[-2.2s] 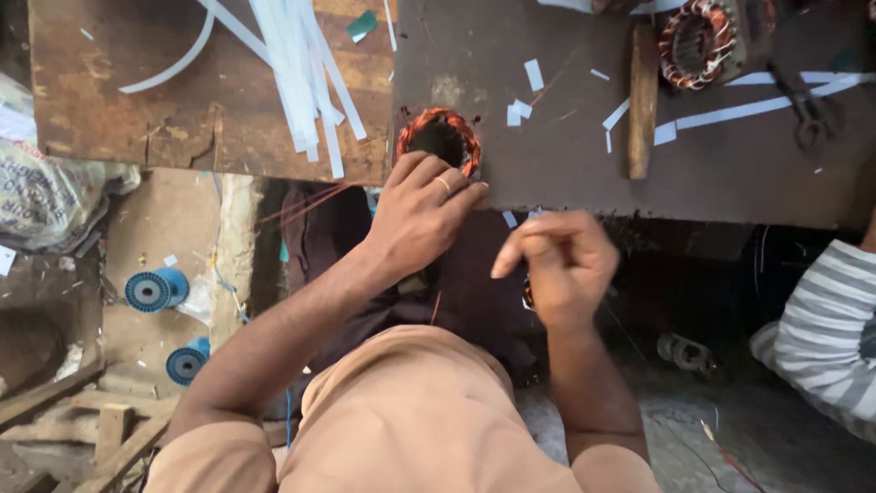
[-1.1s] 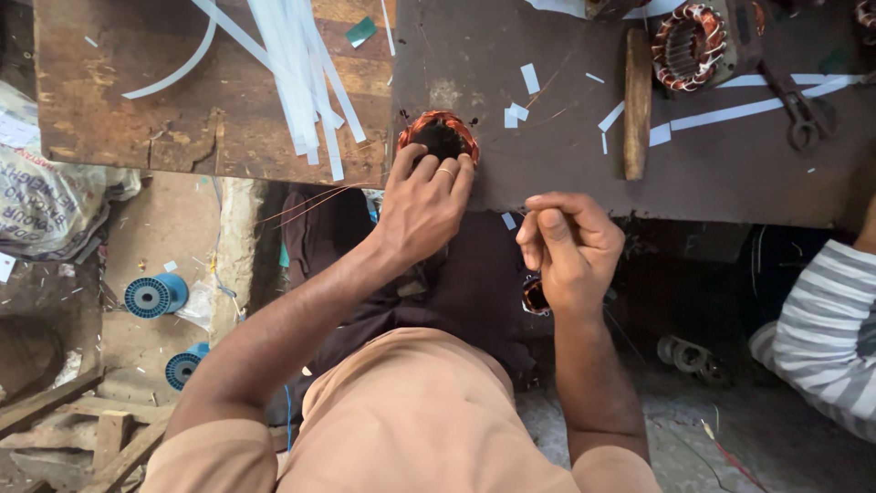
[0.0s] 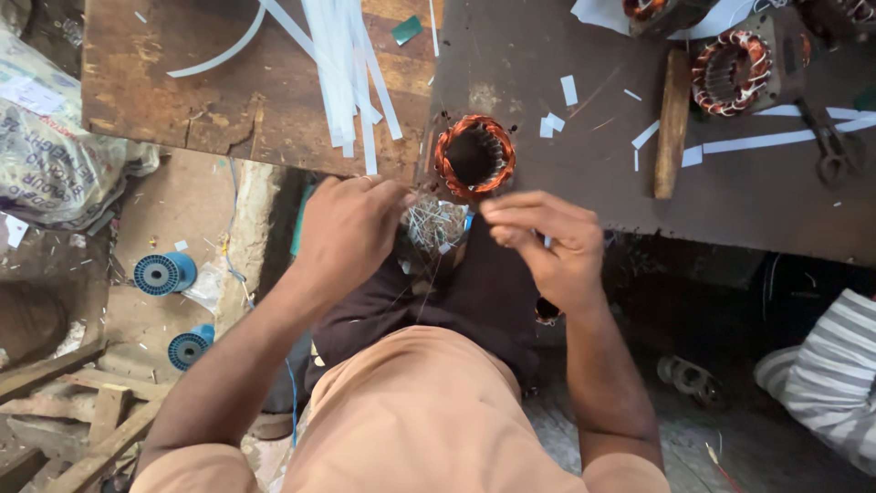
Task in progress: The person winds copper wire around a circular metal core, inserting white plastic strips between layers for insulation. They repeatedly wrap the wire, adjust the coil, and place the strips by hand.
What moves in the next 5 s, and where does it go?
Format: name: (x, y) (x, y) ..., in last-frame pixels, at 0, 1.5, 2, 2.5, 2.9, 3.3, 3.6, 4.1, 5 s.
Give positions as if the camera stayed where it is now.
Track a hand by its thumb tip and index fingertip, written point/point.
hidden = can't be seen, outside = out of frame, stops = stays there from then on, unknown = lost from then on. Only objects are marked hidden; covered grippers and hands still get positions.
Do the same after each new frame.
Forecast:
copper-wound stator core: (474, 156) (474, 156) (474, 156) (474, 156) (474, 156) (474, 156) (482, 152) (488, 133) (484, 136)
left hand: (411, 200)/(402, 203) (510, 141)/(521, 132) (550, 100)/(550, 116) (401, 104)/(411, 92) (341, 136)/(345, 140) (132, 124)/(168, 134) (451, 228)/(422, 170) (378, 191)/(371, 154) (281, 118)/(284, 73)
right hand: (494, 225)/(489, 215) (562, 132)/(550, 112) (617, 121)/(619, 117) (547, 195)/(554, 153) (608, 193)/(606, 195) (658, 220)/(649, 224) (501, 220)/(515, 183) (518, 199)/(530, 166) (515, 198)/(524, 167)

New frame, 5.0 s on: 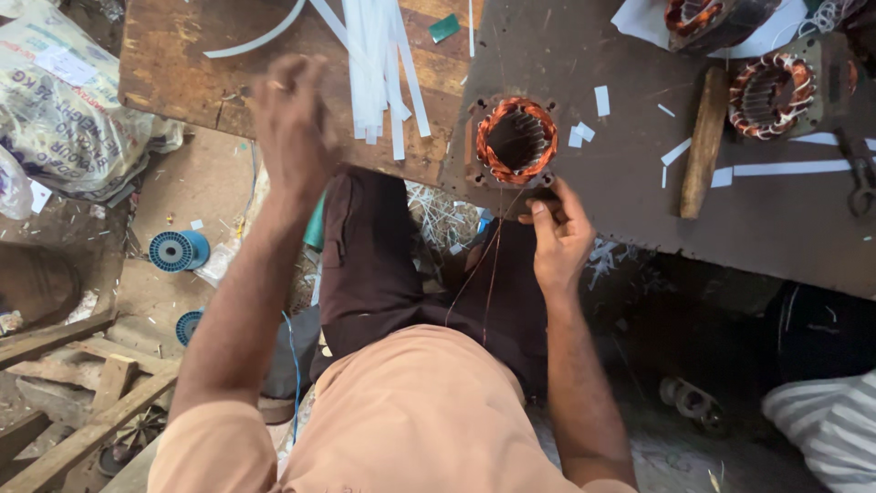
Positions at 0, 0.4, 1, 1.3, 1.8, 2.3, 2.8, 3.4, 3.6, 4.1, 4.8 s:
copper-wound stator core: (516, 140) (512, 141) (526, 138) (526, 138) (526, 138) (526, 138) (538, 153) (530, 152) (528, 153) (532, 153) (544, 162)
curved white plastic strip: (275, 33) (308, 62) (356, 184) (488, 274) (745, 289) (590, 224) (590, 141) (618, 205) (632, 200) (595, 235) hidden
left hand: (311, 104)/(319, 59) (308, 111)/(300, 101) (388, 230)/(371, 226) (490, 271)/(486, 273) (436, 318)/(429, 311) (470, 207)/(508, 68) (498, 214)/(542, 99) (492, 210)/(549, 104) (492, 210)/(545, 103) (490, 212)/(553, 109) (537, 228)/(539, 119)
right hand: (538, 204)/(550, 174) (540, 200)/(549, 175) (591, 244)/(599, 223) (512, 263)/(510, 243) outside (590, 192)/(599, 175) (583, 151)/(590, 131) (571, 142)/(575, 119) (566, 141)/(568, 120) (573, 155)/(563, 126) (581, 163)/(576, 138)

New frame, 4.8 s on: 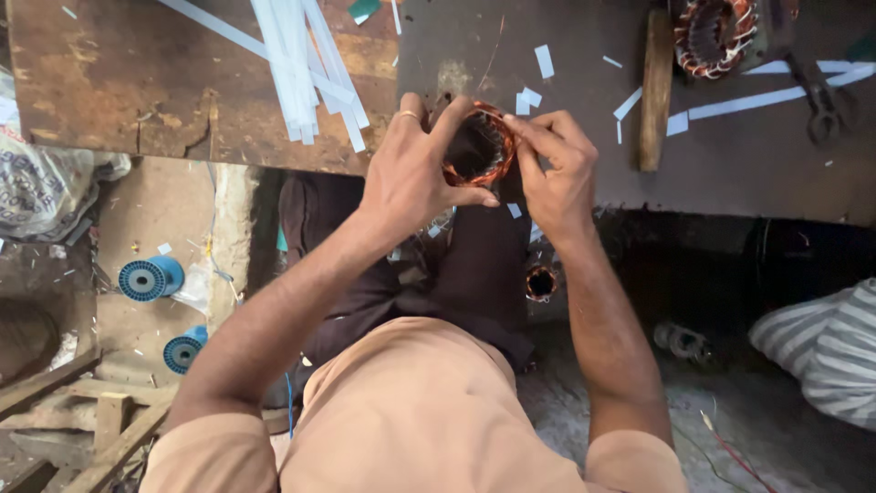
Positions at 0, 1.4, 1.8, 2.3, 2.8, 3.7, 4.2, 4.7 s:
copper-wound stator core: (475, 145) (489, 147) (481, 144) (483, 144) (487, 146) (494, 149) (476, 143) (491, 145)
curved white plastic strip: hidden (494, 238) (480, 243) (517, 247) (555, 252) (478, 222) (513, 212) (512, 205)
left hand: (488, 212)/(468, 100) (493, 179)/(494, 99) (472, 195)/(506, 100) (472, 193)/(485, 89) (472, 214)/(471, 95) (466, 196)/(522, 106) (454, 194)/(488, 89) (494, 203)/(477, 98)
right hand: (522, 138)/(511, 114) (513, 181)/(512, 116) (503, 171)/(520, 118) (519, 151)/(521, 133) (529, 148)/(522, 125) (502, 183)/(519, 127) (510, 153)/(510, 138) (527, 147)/(523, 124)

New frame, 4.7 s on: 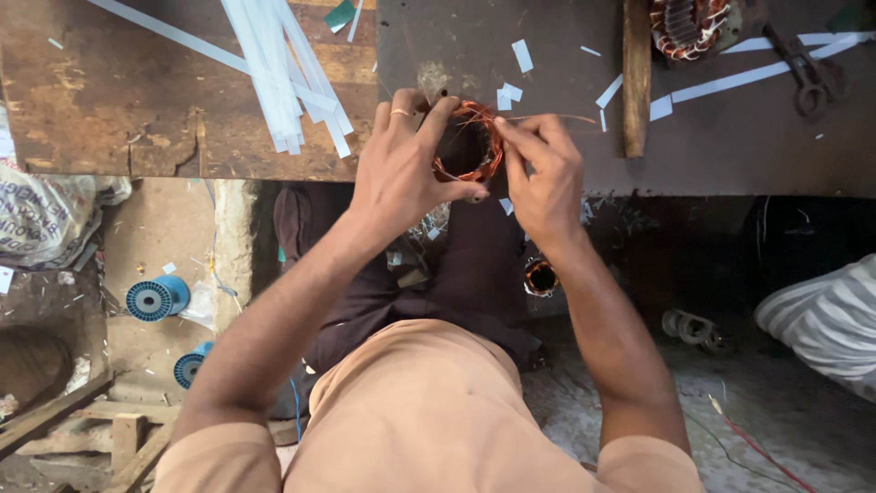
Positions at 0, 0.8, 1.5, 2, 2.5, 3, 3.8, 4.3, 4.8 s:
copper-wound stator core: (465, 141) (466, 141) (453, 146) (463, 149) (464, 147) (461, 149) (473, 151) (443, 150) (443, 155)
left hand: (478, 199)/(451, 95) (463, 184)/(491, 95) (443, 196)/(464, 91) (473, 194)/(452, 103) (477, 202)/(454, 98) (473, 202)/(450, 100) (506, 52)/(505, 82) (344, 176)/(326, 177) (398, 152)/(386, 45)
right hand: (506, 140)/(499, 118) (501, 162)/(498, 120) (488, 153)/(489, 140) (499, 148)/(493, 126) (497, 154)/(494, 129) (505, 171)/(496, 155) (488, 178)/(518, 119) (369, 129)/(429, 35) (384, 132)/(429, 46)

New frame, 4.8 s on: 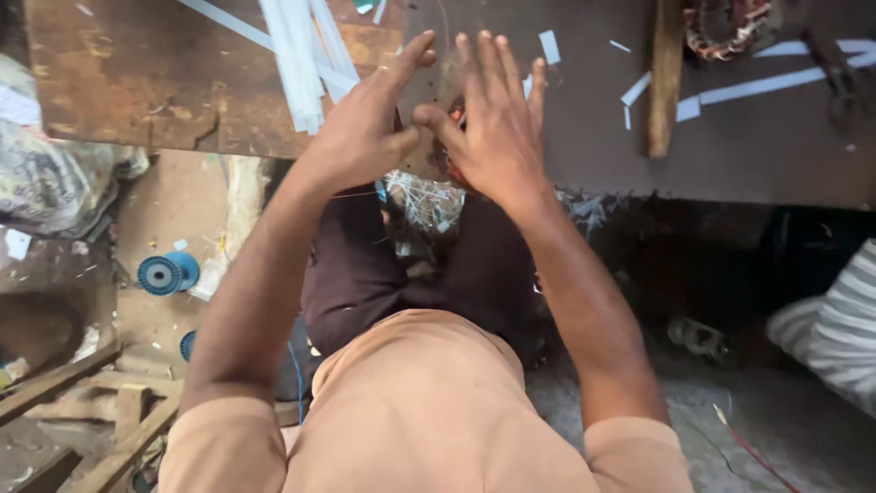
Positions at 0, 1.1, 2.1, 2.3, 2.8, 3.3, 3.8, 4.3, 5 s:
copper-wound stator core: (468, 144) (499, 132) stops
left hand: (425, 136)/(423, 27) (443, 193)/(437, 172) (486, 245)/(489, 229) (484, 215)/(494, 199) (490, 215)/(504, 199) (462, 243)/(492, 207) (475, 215)/(487, 204) (423, 190)/(421, 163) (493, 195)/(512, 197)
right hand: (413, 115)/(463, 32) (527, 185)/(546, 161) (504, 230)/(502, 221) (486, 262)/(488, 257) (475, 240)/(480, 235) (487, 234)/(486, 228) (542, 198)/(536, 183) (504, 201)/(515, 183) (506, 266)/(503, 256)

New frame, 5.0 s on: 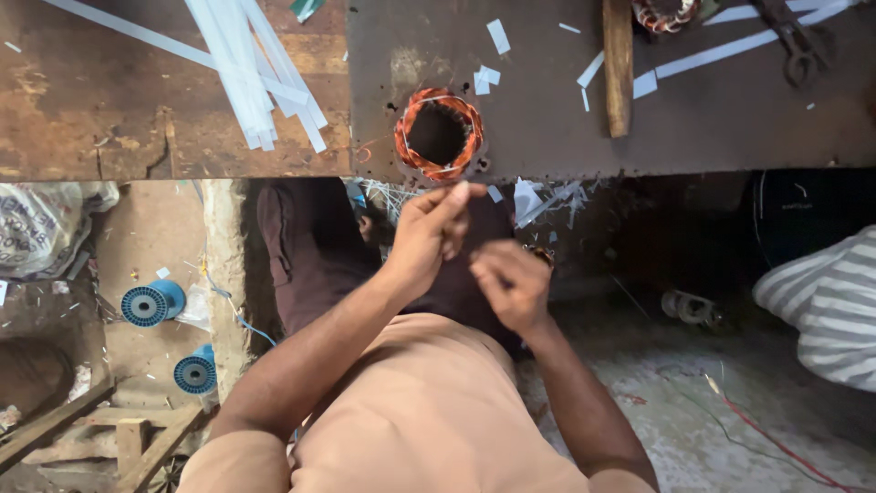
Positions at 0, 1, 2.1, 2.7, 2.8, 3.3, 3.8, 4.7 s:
left hand: (458, 191)/(479, 191) (426, 197)/(449, 202) (458, 212)/(464, 201) (449, 238)/(465, 207) (428, 254)/(459, 209) (429, 221)/(443, 204) (370, 201)/(364, 175) (415, 210)/(433, 229)
right hand: (479, 262)/(475, 253) (494, 230)/(482, 240) (500, 186)/(498, 183) (461, 226)/(457, 219) (465, 230)/(461, 224) (503, 183)/(500, 162) (510, 231)/(500, 218) (493, 242)/(483, 226)

